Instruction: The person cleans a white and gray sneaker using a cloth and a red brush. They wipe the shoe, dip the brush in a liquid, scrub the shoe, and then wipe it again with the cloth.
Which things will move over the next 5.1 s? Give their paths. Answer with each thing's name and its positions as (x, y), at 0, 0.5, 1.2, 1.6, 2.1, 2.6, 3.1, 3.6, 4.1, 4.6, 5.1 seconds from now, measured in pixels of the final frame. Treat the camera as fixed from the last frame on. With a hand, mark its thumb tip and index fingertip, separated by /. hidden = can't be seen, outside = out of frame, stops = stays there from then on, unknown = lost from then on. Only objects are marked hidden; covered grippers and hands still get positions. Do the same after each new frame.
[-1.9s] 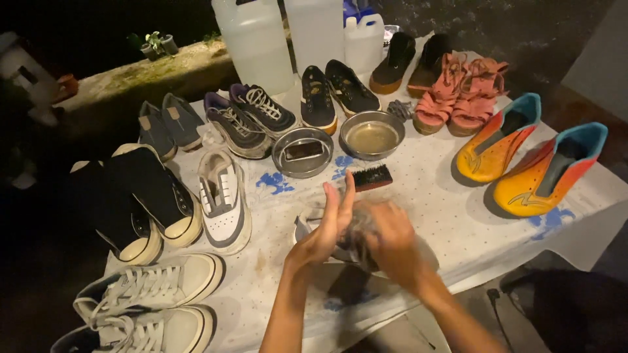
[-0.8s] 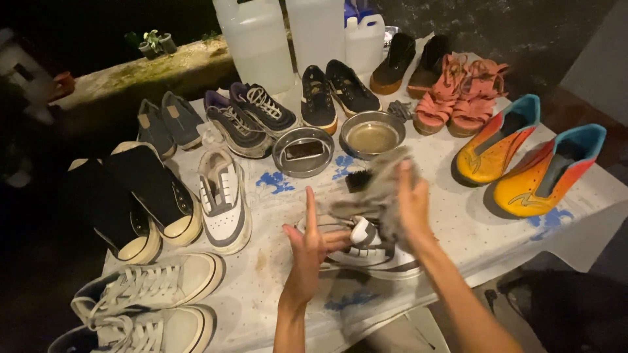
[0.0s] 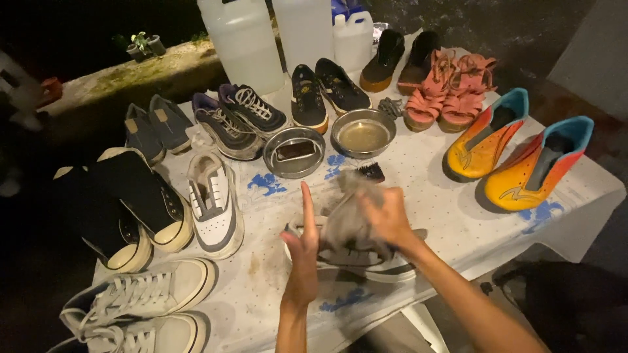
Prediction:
white and gray sneaker: (357, 255) (346, 260) (310, 276) (293, 271) (284, 275) (288, 276) (288, 275) (285, 278) (282, 283) (268, 289) (263, 293)
gray cloth: (351, 218) (341, 250) (300, 217) (329, 224) (320, 257) (320, 264) (304, 264) (299, 255) (317, 275) (277, 267) (282, 270)
left hand: (282, 240)/(306, 186) (265, 277)/(266, 224) (254, 255)/(252, 182) (237, 251)/(242, 184) (216, 241)/(239, 194) (283, 253)/(253, 219) (265, 251)/(258, 224) (258, 247)/(244, 218) (254, 248)/(239, 217) (213, 252)/(237, 214) (202, 271)/(237, 219)
right hand: (362, 189)/(354, 188) (346, 252)/(340, 235) (298, 201)/(307, 223) (321, 171)/(319, 176) (318, 243)/(300, 242) (328, 268)/(304, 267) (314, 266)/(276, 251) (316, 251)/(283, 243) (333, 266)/(295, 258) (297, 267)/(267, 268) (291, 274)/(266, 261)

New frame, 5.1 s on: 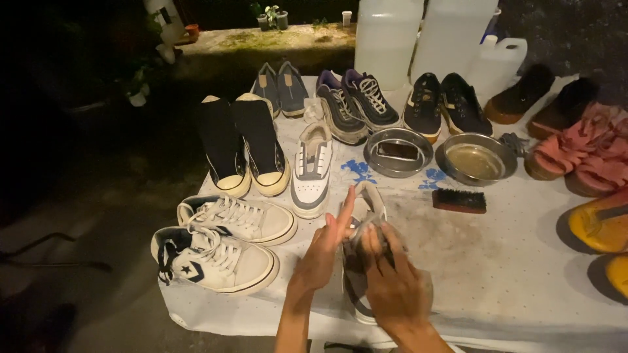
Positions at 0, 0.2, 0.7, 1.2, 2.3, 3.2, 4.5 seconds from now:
gray cloth: (375, 245) (372, 246) (374, 245) (375, 248) (403, 269) (375, 249) (399, 267)
left hand: (327, 212)/(353, 184) (323, 207)/(355, 183) (334, 205)/(365, 183) (329, 208)/(360, 183) (312, 240)/(330, 193) (361, 268)/(339, 217) (319, 245)/(323, 191)
right hand: (381, 253)/(364, 231) (383, 259)/(363, 259) (380, 258)/(361, 248) (393, 257)/(359, 228) (373, 251)/(361, 238) (373, 256)/(357, 233) (376, 250)/(367, 233)

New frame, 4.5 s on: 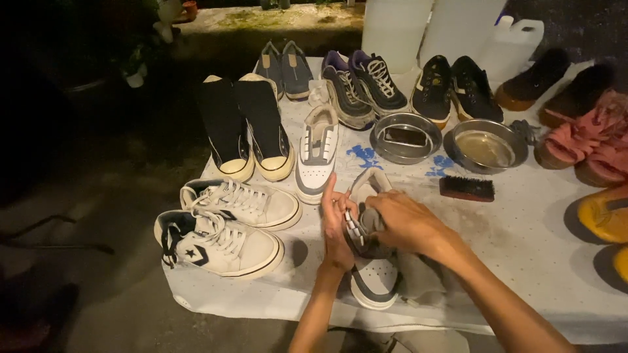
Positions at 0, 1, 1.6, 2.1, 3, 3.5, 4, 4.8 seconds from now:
white and gray sneaker: (371, 241) (373, 240) (375, 242) (373, 241) (374, 240) (386, 231) stops
gray cloth: (404, 253) (402, 243) (403, 230) (405, 231) (403, 249) (433, 246) (433, 273) (414, 241)
left hand: (324, 230)/(328, 176) (338, 231)/(338, 173) (382, 218)/(382, 166) (378, 209)/(384, 180) (379, 199)/(378, 179) (391, 197)/(389, 176) (349, 189)/(385, 181) (331, 197)/(348, 161)
right hand: (382, 236)/(373, 219) (377, 225)/(372, 208) (391, 238)/(384, 204) (418, 255)/(386, 224) (394, 252)/(382, 239) (415, 243)/(406, 232) (435, 240)/(422, 218) (392, 195)/(391, 191)

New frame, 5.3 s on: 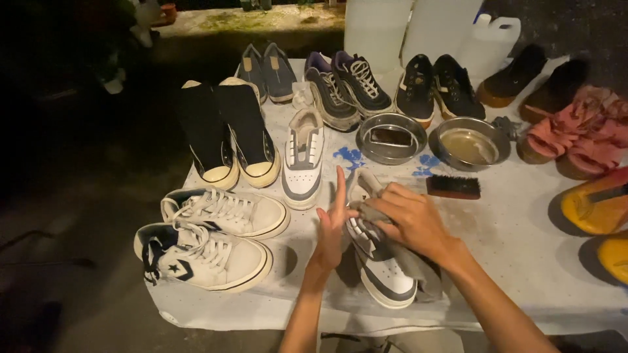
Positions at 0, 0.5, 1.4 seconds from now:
white and gray sneaker: (380, 241) (381, 235) (406, 236)
gray cloth: (404, 250) (469, 226) (553, 236)
left hand: (314, 216)/(335, 167) (398, 252)/(391, 182) (403, 214)/(396, 199)
right hand: (368, 219)/(369, 206) (541, 198)/(519, 219) (563, 226)/(592, 212)

